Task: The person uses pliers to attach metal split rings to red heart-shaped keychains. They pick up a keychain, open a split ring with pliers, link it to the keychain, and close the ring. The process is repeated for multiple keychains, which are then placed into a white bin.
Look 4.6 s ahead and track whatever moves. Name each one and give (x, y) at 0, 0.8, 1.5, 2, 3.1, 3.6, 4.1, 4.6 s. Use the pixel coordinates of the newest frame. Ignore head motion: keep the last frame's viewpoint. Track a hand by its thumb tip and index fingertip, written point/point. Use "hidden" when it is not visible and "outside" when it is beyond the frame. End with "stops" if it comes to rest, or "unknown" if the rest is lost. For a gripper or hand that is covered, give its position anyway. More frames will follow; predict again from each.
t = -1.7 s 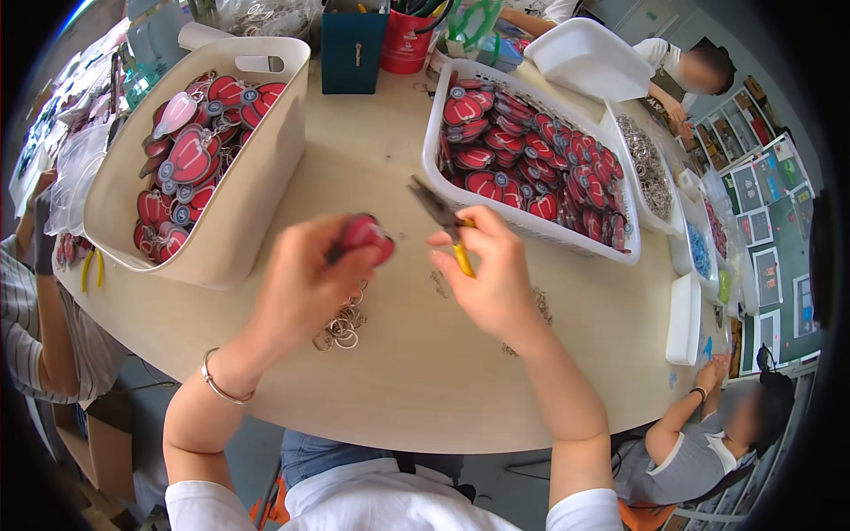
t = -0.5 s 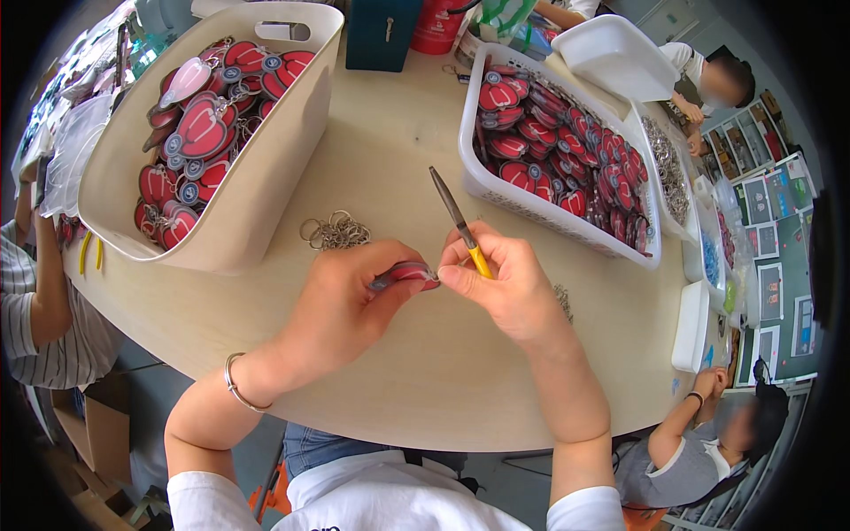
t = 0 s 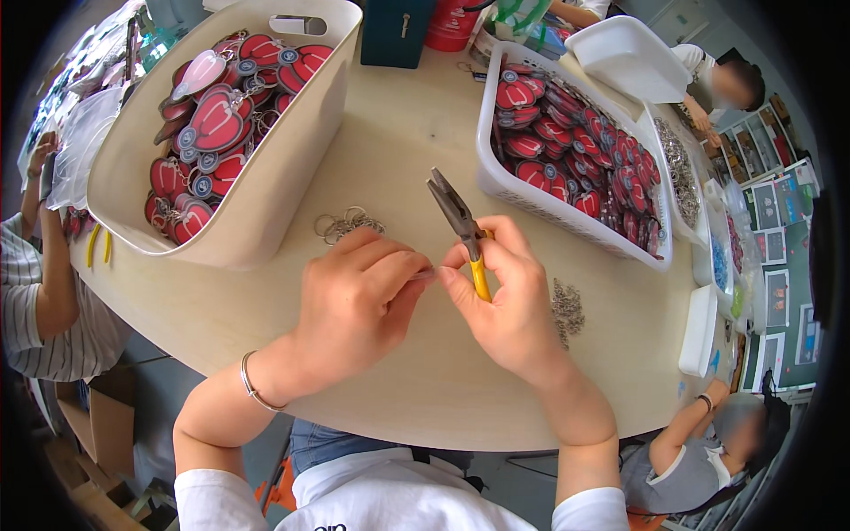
yellow-handled pliers: (469, 234) (426, 258) (569, 230) (568, 237) (522, 339) (507, 360) (503, 370) (510, 367)
red heart-shaped charm: (420, 275) (357, 229) (437, 300) (445, 319) (422, 324) (417, 340) (414, 349) (408, 347)
small metal jump ring: (437, 272) (385, 217) (455, 288) (464, 305) (443, 316) (446, 345) (443, 355) (438, 351)
left hand: (419, 277)/(416, 270) (368, 228)/(369, 216) (434, 299)/(441, 289) (438, 310)/(450, 297) (392, 322)/(422, 301) (413, 338)/(425, 321) (413, 344)/(421, 337) (396, 341)/(419, 335)
right hand: (443, 272)/(455, 264) (425, 299)/(433, 289) (511, 295)/(515, 283) (506, 309)/(512, 296) (489, 372)/(528, 363) (477, 397)/(534, 380) (492, 385)/(521, 386) (486, 388)/(524, 377)

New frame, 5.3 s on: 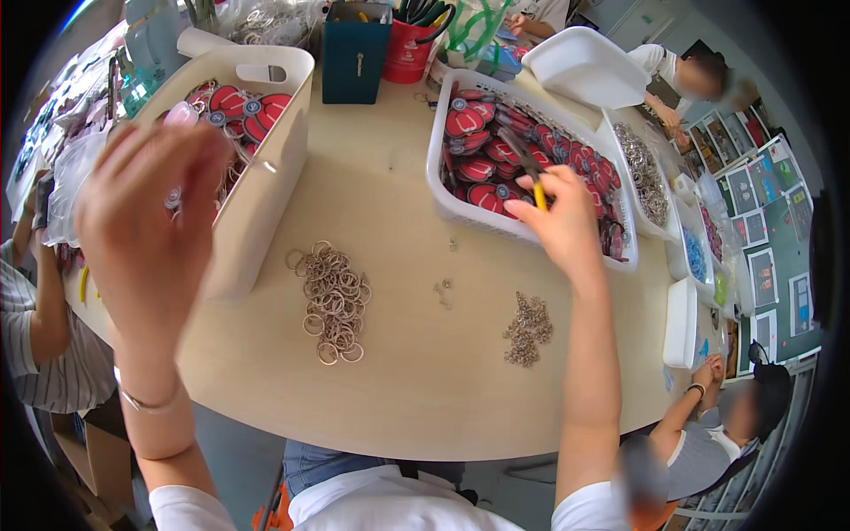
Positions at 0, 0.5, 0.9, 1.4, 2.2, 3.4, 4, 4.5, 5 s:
yellow-handled pliers: (530, 167) (547, 161) (488, 306) (463, 274) (445, 297) (384, 242) (470, 227) (506, 253) (510, 252)
red heart-shaped charm: (493, 199) (497, 196) (405, 299) (393, 301) (421, 343) (317, 274) (381, 292) (403, 331) (405, 335)
metal key ring with chain: hidden hidden hidden hidden hidden hidden (423, 274) (433, 311) (438, 309)
small metal jump ring: hidden hidden hidden hidden (430, 339) (341, 256) (389, 287) (415, 320) (419, 322)
left hand: (206, 160)/(203, 149) (285, 140)/(285, 108) (405, 277)/(424, 296) (400, 317)/(400, 294) (411, 347)/(418, 336) (329, 274)/(331, 261) (370, 297)/(374, 289) (397, 330)/(404, 316) (395, 332)/(402, 320)
right hand: (503, 213)/(521, 197) (502, 204)/(526, 201) (445, 327)/(463, 318) (450, 311)/(458, 302) (438, 342)/(446, 332) (377, 282)/(382, 272) (431, 276)/(442, 268) (441, 315)/(456, 301) (445, 315)/(460, 301)

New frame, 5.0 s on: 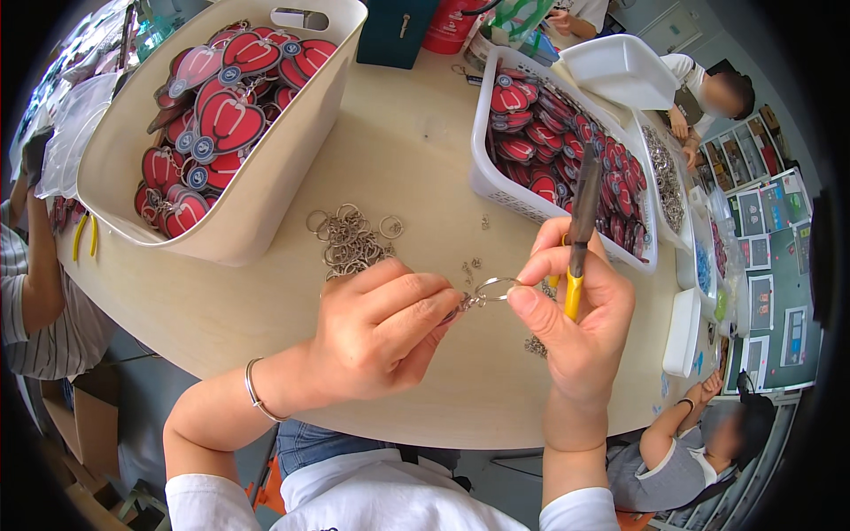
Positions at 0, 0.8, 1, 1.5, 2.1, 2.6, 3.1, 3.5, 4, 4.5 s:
yellow-handled pliers: (579, 239) (591, 245) (589, 245) (583, 292) (511, 360) (502, 366) (500, 370) (500, 377) (502, 378) (501, 240)
red heart-shaped charm: (449, 315) (451, 320) (450, 320) (448, 308) (449, 325) (443, 330) (440, 333) (434, 336) (432, 335) (187, 63)
small metal jump ring: (466, 301) (468, 305) (468, 305) (461, 313) (457, 340) (457, 349) (456, 356) (451, 365) (449, 368) hidden
left hand: (437, 310)/(451, 298) (439, 314)/(457, 300) (440, 317)/(456, 299) (418, 313)/(451, 293) (415, 326)/(455, 309) (406, 339)/(451, 323) (403, 339)/(451, 327) (398, 343)/(445, 335) (397, 339)/(443, 340) (213, 38)/(220, 18)
right hand: (507, 296)/(520, 283) (510, 305)/(526, 286) (511, 305)/(524, 286) (515, 338)/(538, 323) (503, 373)/(532, 373) (474, 381)/(511, 378) (478, 384)/(513, 384) (493, 387)/(516, 384) (494, 388)/(517, 382) (489, 277)/(499, 260)

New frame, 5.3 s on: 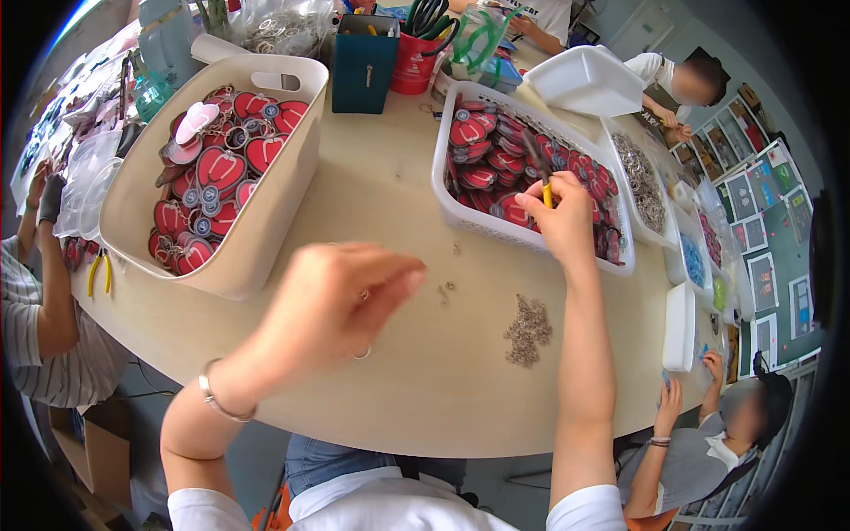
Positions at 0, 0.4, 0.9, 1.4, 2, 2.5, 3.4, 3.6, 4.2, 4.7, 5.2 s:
yellow-handled pliers: (543, 170) (450, 389) (383, 227) (463, 269) (444, 280) (464, 267) (494, 293) (485, 324) (476, 394) (473, 383) (484, 332)
red heart-shaped charm: (518, 208) (429, 348) (332, 233) (369, 262) (378, 273) (385, 279) (410, 320) (414, 339) (409, 353) (403, 342) (393, 343)
small metal jump ring: hidden hidden hidden hidden hidden hidden (443, 304) (432, 322) (438, 344) (434, 348) (429, 352)
left hand: (408, 283)/(412, 277) (432, 318)/(444, 337) (327, 233)/(323, 219) (365, 256)/(363, 242) (375, 269)/(374, 258) (382, 281)/(386, 259) (416, 312)/(421, 299) (418, 321)/(432, 316) (421, 324)/(443, 335) (422, 343)/(423, 319) (418, 359)/(412, 336)
right hand: (518, 201)/(532, 198) (442, 361)/(451, 355) (378, 262)/(389, 250) (463, 304)/(466, 292) (444, 313)/(449, 302) (451, 299)/(456, 293) (445, 310)/(451, 301) (438, 327)/(441, 323) (443, 340)/(438, 347) (439, 341)/(440, 342) (426, 360)/(438, 348)

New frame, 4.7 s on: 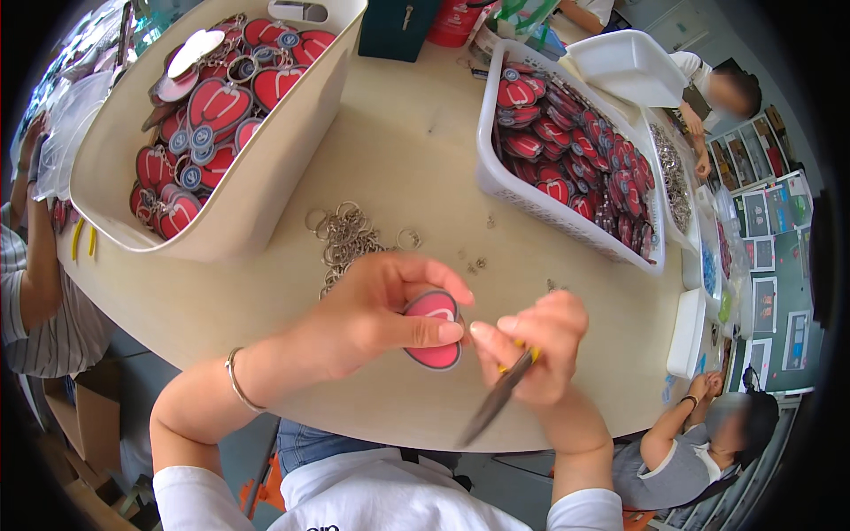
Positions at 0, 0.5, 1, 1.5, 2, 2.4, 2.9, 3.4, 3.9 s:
yellow-handled pliers: (507, 382) (527, 327) (510, 316) (509, 294) (486, 252) (417, 218) (530, 220) (519, 229) (525, 226)
red heart-shaped charm: (433, 331) (423, 334) (429, 333) (436, 333) (392, 277) (368, 246) (427, 288) (431, 300) (434, 303)
metal key ring with chain: hidden hidden hidden hidden hidden hidden (479, 267) (468, 288) (474, 288)
small metal jump ring: (467, 339) (463, 346) (464, 342) (458, 324) (411, 269) (394, 233) (444, 284) (449, 291) (451, 293)
left hand: (457, 336)/(457, 305) (450, 353)/(449, 328) (457, 355)/(450, 323) (436, 330)/(440, 316) (395, 286)/(400, 270) (372, 249)/(378, 234) (418, 293)/(426, 283) (418, 302)/(427, 292) (421, 302)/(431, 293)
right hand: (470, 330)/(476, 334) (459, 354)/(474, 341) (463, 349)/(485, 333) (463, 330)/(473, 317) (445, 291)/(461, 278) (422, 247)/(428, 237) (493, 279)/(492, 273) (481, 301)/(482, 294) (485, 302)/(486, 294)

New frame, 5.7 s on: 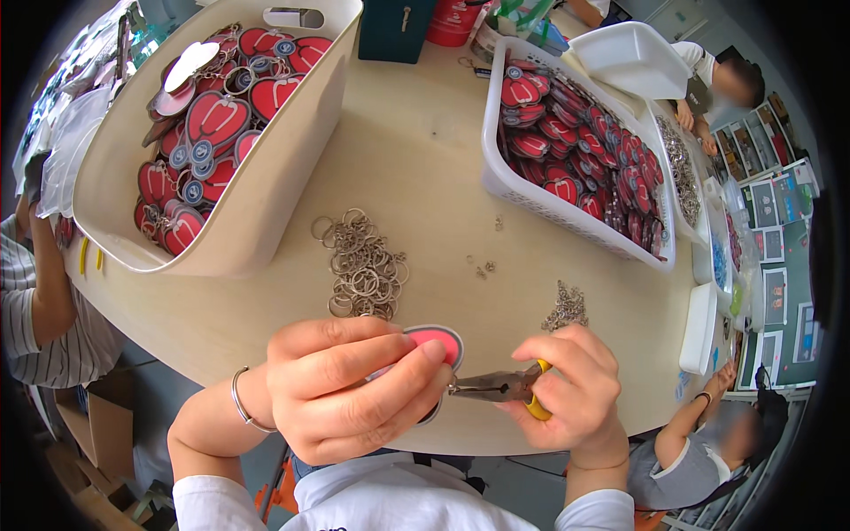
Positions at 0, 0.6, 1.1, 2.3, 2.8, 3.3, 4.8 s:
yellow-handled pliers: (515, 386) (516, 391) (519, 394) (629, 150) (510, 239) (473, 229) (511, 245)
red heart-shaped charm: (428, 361) (425, 363) (425, 362) (212, 66) stops
red heart-shaped charm: hidden hidden hidden (586, 168) (410, 221) (416, 229) (388, 301)
left hand: (420, 368)/(429, 370) (411, 370)/(423, 379) (407, 370)/(420, 381) (438, 245)/(457, 188) (420, 231)/(425, 228) (418, 238)/(422, 231) (415, 276)/(423, 264)
right hand: (498, 397)/(542, 394) (502, 397)/(542, 391) (507, 403)/(545, 399) (602, 169)/(609, 176) (491, 269)/(497, 254) (476, 263)/(482, 254) (450, 283)/(466, 274)

